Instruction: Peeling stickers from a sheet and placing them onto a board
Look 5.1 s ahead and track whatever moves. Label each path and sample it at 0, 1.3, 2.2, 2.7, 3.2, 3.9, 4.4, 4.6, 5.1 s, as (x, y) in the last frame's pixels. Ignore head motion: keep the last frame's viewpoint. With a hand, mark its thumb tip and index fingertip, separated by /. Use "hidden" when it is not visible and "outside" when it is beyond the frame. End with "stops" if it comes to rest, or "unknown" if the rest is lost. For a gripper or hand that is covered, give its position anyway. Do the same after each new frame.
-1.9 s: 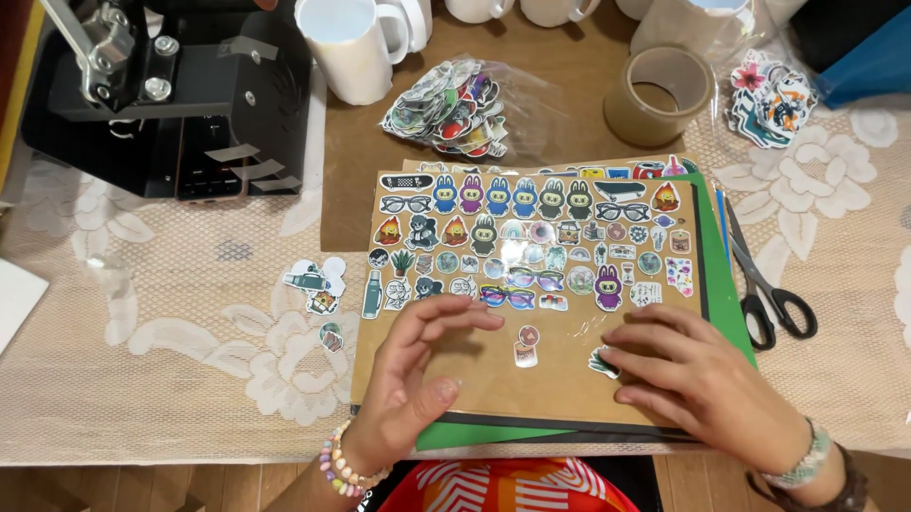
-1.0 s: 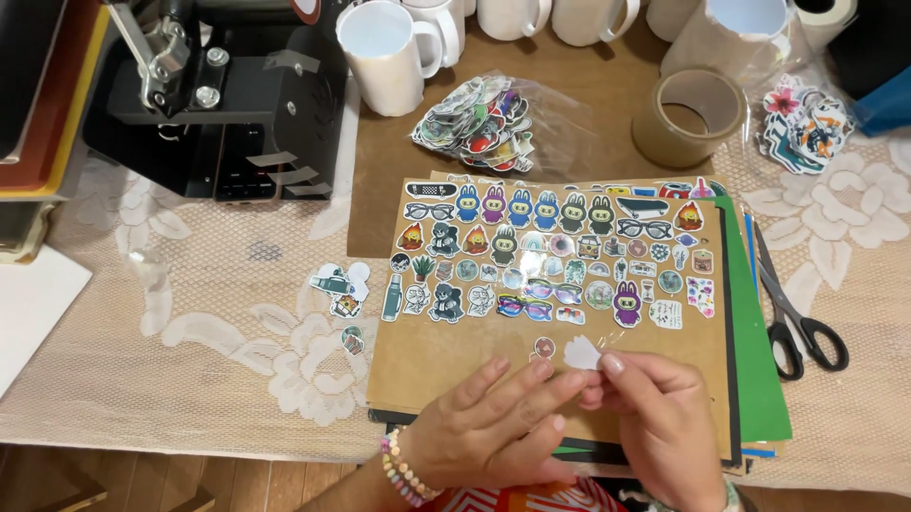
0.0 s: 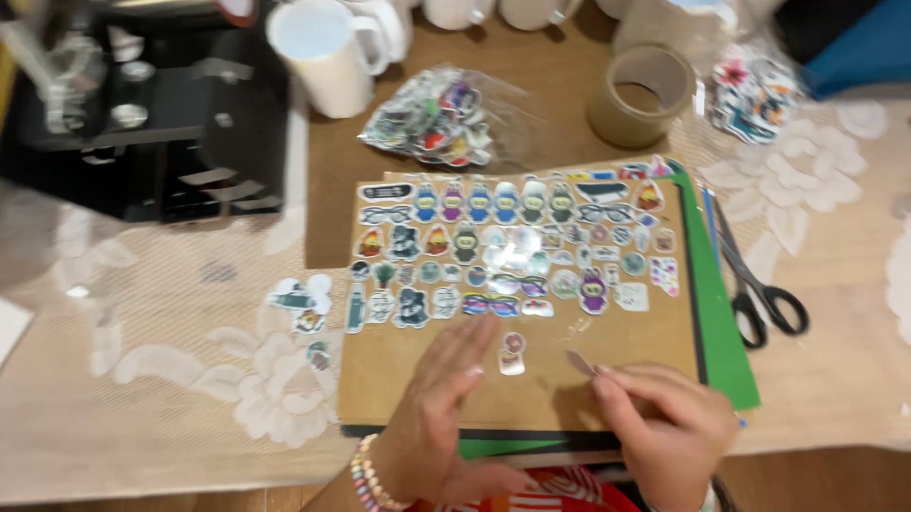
green potted plant sticker: (581, 364) (667, 310) stops
small brown jar-shaped sticker: (511, 364) (511, 364) (511, 364) (511, 364) (506, 352) (486, 458) (494, 451) (496, 454) (507, 440)
left hand: (523, 484)/(489, 356) (493, 411)/(449, 325) (528, 421)/(494, 392) (532, 475)/(500, 399) (510, 378)/(516, 360) (489, 459)/(473, 459) (490, 499)/(493, 457) (495, 497)/(496, 449) (491, 454)/(507, 446)
right hand: (599, 370)/(604, 376) (685, 343)/(668, 327) (610, 408)/(607, 389) (552, 444)/(546, 430) (575, 398)/(563, 370) (539, 374)/(548, 326) (538, 374)/(545, 329) stops

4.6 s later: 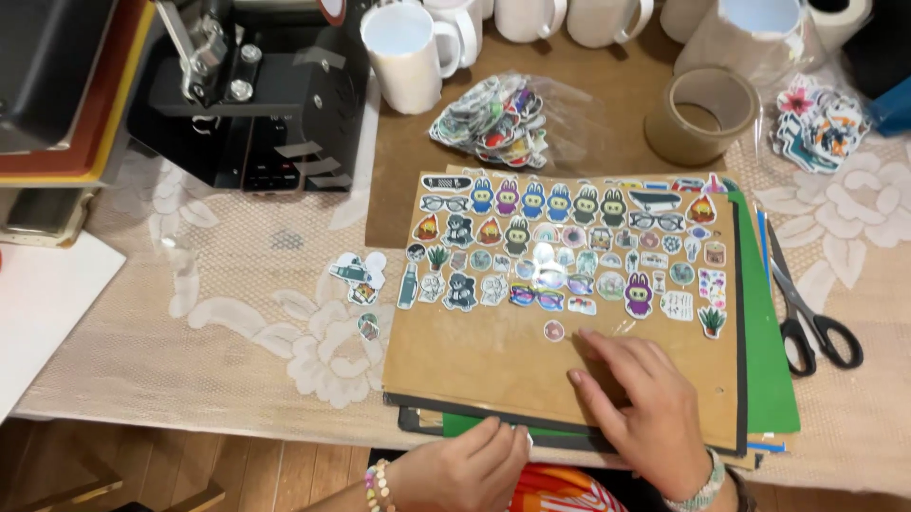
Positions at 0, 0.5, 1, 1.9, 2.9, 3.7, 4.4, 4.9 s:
small brown jar-shaped sticker: (528, 441) (534, 437) (511, 357) (531, 337) (537, 376) (520, 389) (524, 400) (676, 342)
left hand: (523, 482)/(526, 439) (516, 450)/(533, 443) (494, 390)/(506, 372) (521, 397)/(533, 358) (522, 377)/(530, 381) (508, 381)/(509, 385) (516, 391)/(515, 398) (497, 441)/(490, 385)
right hand: (576, 376)/(582, 335) (575, 373)/(582, 333) (585, 396)/(591, 364) (540, 388)/(544, 347) (549, 374)/(553, 385) (514, 402)/(521, 389) (528, 407)/(536, 389) (676, 361)/(691, 336)

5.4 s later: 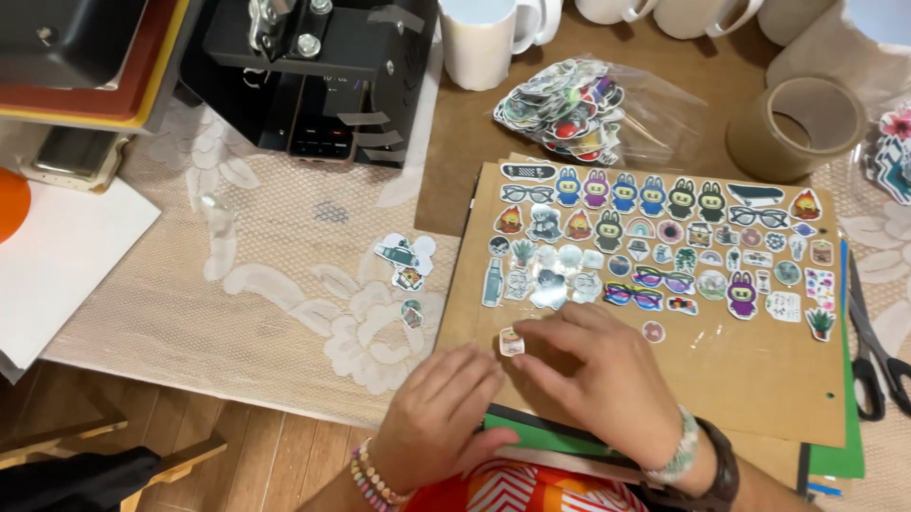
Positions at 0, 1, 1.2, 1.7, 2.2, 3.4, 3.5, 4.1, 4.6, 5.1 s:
small brown jar-shaped sticker: (511, 341) (485, 320) stops
brown board covered with stickers: (649, 296) (624, 286) stops
left hand: (519, 440)/(503, 373) (467, 356)/(477, 342) (468, 357)/(481, 330) (465, 360)/(490, 324) (478, 359)/(495, 326) (505, 254)/(501, 177) (506, 255)/(504, 176) (507, 271)/(532, 247) stops
right hand: (516, 361)/(517, 336) (491, 337)/(493, 313) (492, 335)/(496, 313) (496, 336)/(494, 308) (547, 358)/(553, 324) (526, 219)/(521, 195) (537, 206)/(535, 184) (546, 231)/(554, 210) (548, 224)/(559, 225) (543, 220)/(555, 222)

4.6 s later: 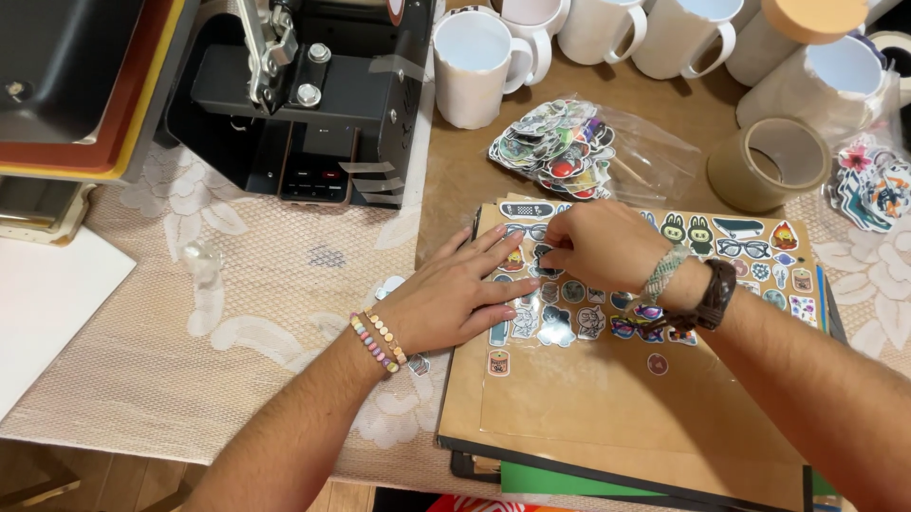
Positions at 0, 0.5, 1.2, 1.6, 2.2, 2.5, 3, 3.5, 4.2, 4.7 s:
left hand: (516, 313)/(538, 288) (516, 314)/(538, 287) (514, 313)/(537, 288) (513, 309)/(548, 268) stops
right hand: (550, 261)/(560, 261) (545, 258)/(556, 259) (549, 230)/(559, 208) (587, 280)/(590, 254) (573, 272)/(584, 252) (576, 263)/(581, 262) (576, 262)/(585, 265) (570, 266)/(579, 258) (615, 278)/(616, 243) (606, 286)/(612, 246)

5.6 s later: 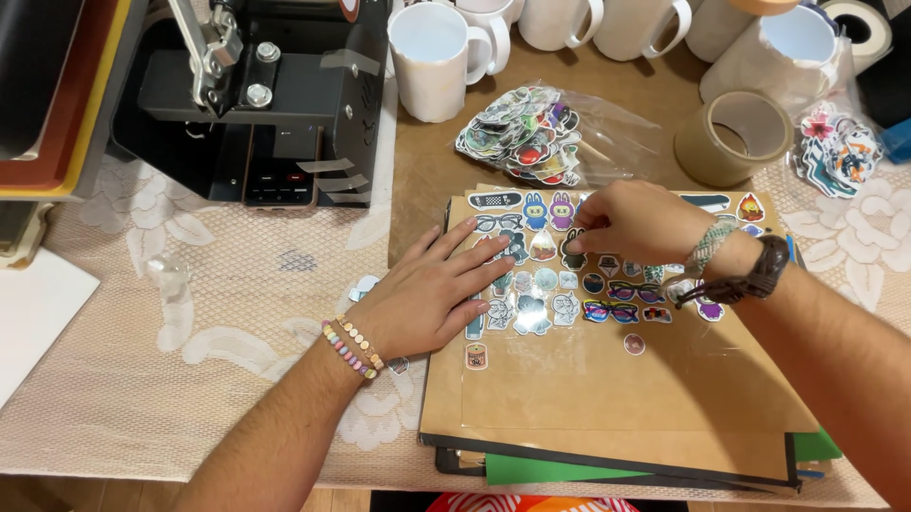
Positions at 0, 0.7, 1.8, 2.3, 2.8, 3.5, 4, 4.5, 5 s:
right hand: (574, 247)/(585, 244) (566, 232)/(577, 213) (609, 256)/(615, 244) (609, 253)/(615, 253) (596, 247)/(615, 252) (603, 231)/(624, 214) (635, 258)/(644, 243) (630, 257)/(638, 245) (633, 254)/(638, 253)

